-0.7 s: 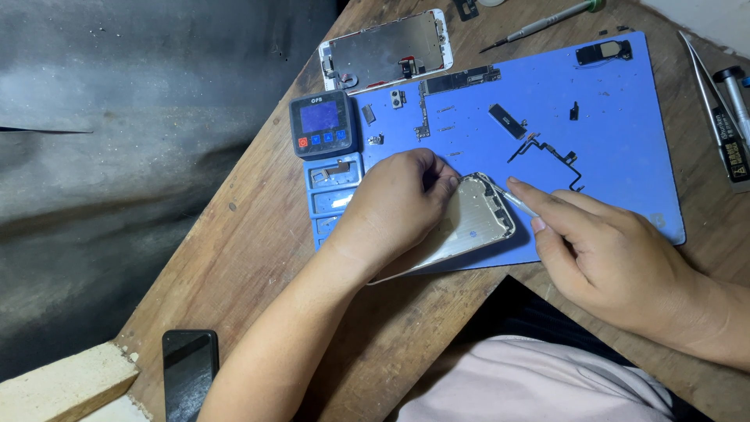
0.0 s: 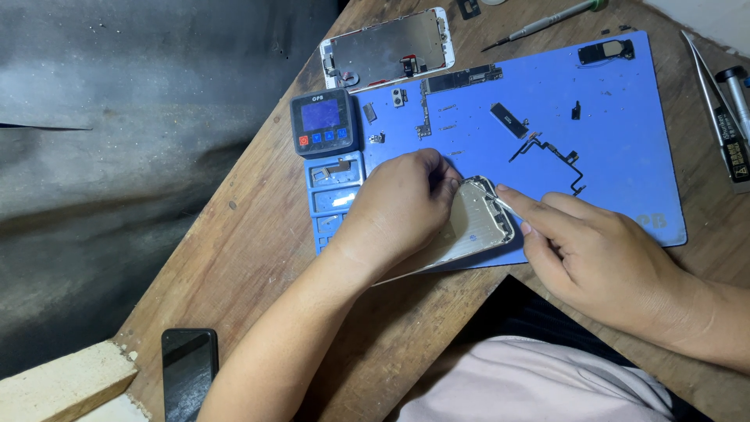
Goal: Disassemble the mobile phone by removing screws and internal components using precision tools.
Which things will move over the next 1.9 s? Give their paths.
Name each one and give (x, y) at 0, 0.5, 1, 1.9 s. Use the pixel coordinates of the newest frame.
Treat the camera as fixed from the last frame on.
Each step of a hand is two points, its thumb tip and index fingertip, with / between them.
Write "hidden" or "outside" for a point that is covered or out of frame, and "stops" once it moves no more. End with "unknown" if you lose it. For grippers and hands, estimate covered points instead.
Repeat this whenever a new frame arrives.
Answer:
left hand: (449, 179)/(450, 188) (446, 185)/(448, 186) (447, 186)/(450, 187) (441, 194)/(451, 187)

